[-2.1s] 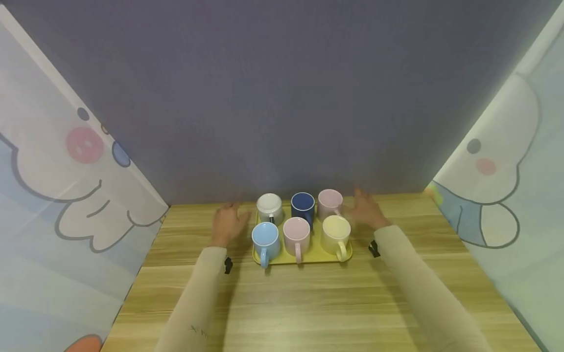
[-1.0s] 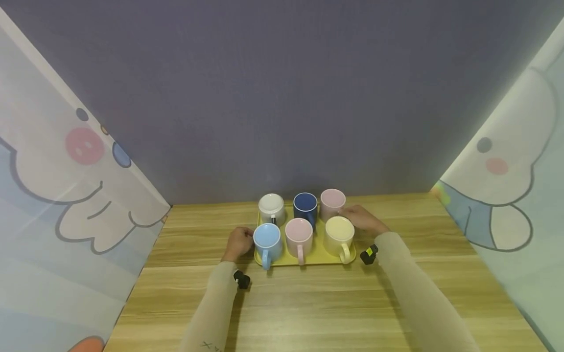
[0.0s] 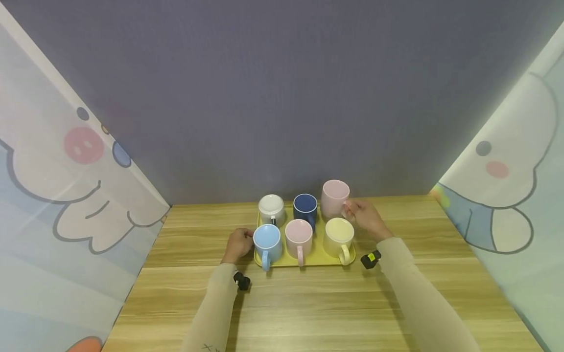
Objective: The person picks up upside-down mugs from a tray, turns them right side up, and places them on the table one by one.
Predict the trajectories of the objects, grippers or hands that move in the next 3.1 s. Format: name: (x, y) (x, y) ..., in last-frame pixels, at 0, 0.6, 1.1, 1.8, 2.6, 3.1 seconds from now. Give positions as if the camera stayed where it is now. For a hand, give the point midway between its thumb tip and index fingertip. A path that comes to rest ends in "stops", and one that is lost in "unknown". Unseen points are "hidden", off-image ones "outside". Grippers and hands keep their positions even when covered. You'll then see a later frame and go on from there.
pink mug: (335, 198) (335, 191) (332, 191) (328, 190) stops
left hand: (249, 242) (249, 242) (249, 242) (250, 242) (249, 243) (260, 215)

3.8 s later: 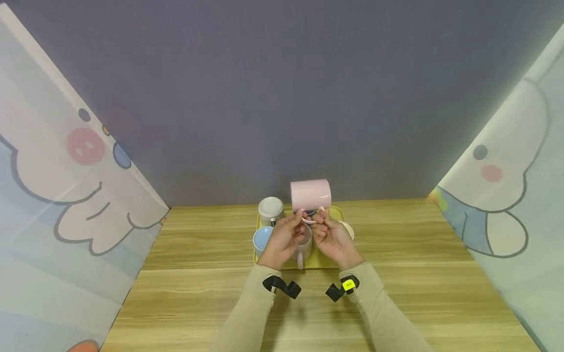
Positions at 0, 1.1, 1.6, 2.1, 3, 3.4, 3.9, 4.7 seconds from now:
pink mug: (310, 194) (264, 190) (241, 196) (241, 205) stops
left hand: (303, 216) (259, 207) (237, 212) (237, 221) (239, 222) (239, 218) (263, 223) (274, 229)
right hand: (324, 215) (353, 217) (355, 240) stops

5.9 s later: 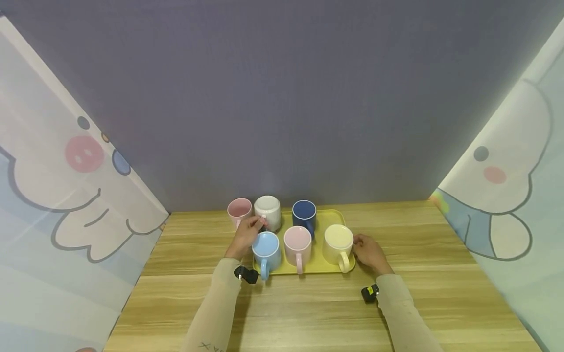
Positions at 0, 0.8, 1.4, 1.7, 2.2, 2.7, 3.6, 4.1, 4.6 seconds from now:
white mug with black handle: (268, 211) (266, 198) (266, 196) (267, 196) (268, 197) (265, 197) (268, 200) (275, 200) (283, 201)
left hand: (263, 225) (261, 213) (261, 210) (259, 209) (254, 208) (250, 210) (254, 213) (260, 212) (269, 214)
right hand: (355, 248) (355, 249) (356, 249) (355, 249) (355, 249) (355, 248) (355, 249) (362, 225) (305, 224)

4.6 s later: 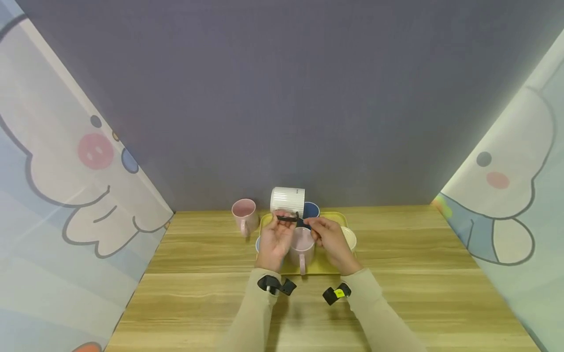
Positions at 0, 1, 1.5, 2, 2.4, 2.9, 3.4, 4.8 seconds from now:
white mug with black handle: (287, 201) (296, 200) (302, 201) (319, 198) (345, 197) (360, 206) (362, 212) (361, 211)
left hand: (274, 214) (286, 221) (302, 231) (257, 231) (250, 249) (252, 254) stops
right hand: (309, 225) (308, 220) (313, 222) (327, 221) (350, 218) (363, 222) (366, 227) (366, 229)

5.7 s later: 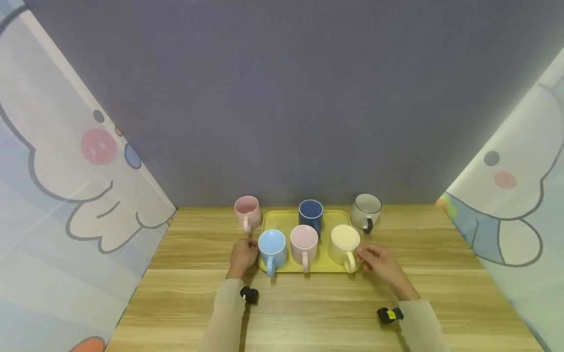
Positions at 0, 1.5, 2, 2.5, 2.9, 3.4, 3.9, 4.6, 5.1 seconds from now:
pale yellow mug: (344, 243) (341, 239) (341, 221) (342, 210) (343, 209) (342, 209) stops
right hand: (360, 256) (351, 255) (351, 239) (353, 229) stops

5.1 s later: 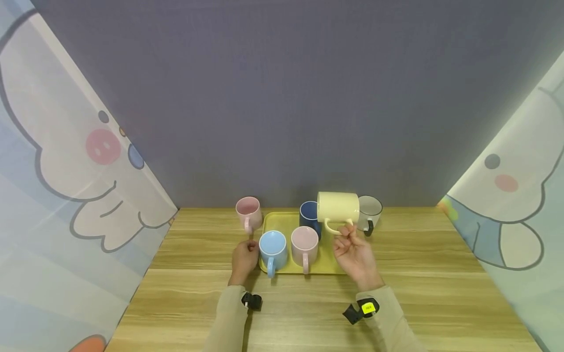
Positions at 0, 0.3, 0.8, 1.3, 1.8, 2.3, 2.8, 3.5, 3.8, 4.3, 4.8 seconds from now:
pale yellow mug: (338, 207) (339, 207) (330, 207) (326, 209) (323, 209) (319, 209) (288, 207) (229, 208) (221, 212) (221, 220) (225, 224)
left hand: (255, 250) (249, 237) (298, 229) (316, 231) (313, 230) (310, 231) (283, 230) (227, 228) (219, 231) (217, 235) (221, 240)
right hand: (357, 230) (357, 230) (347, 232) (343, 235) (339, 235) (326, 239) (348, 242) (362, 261) stops

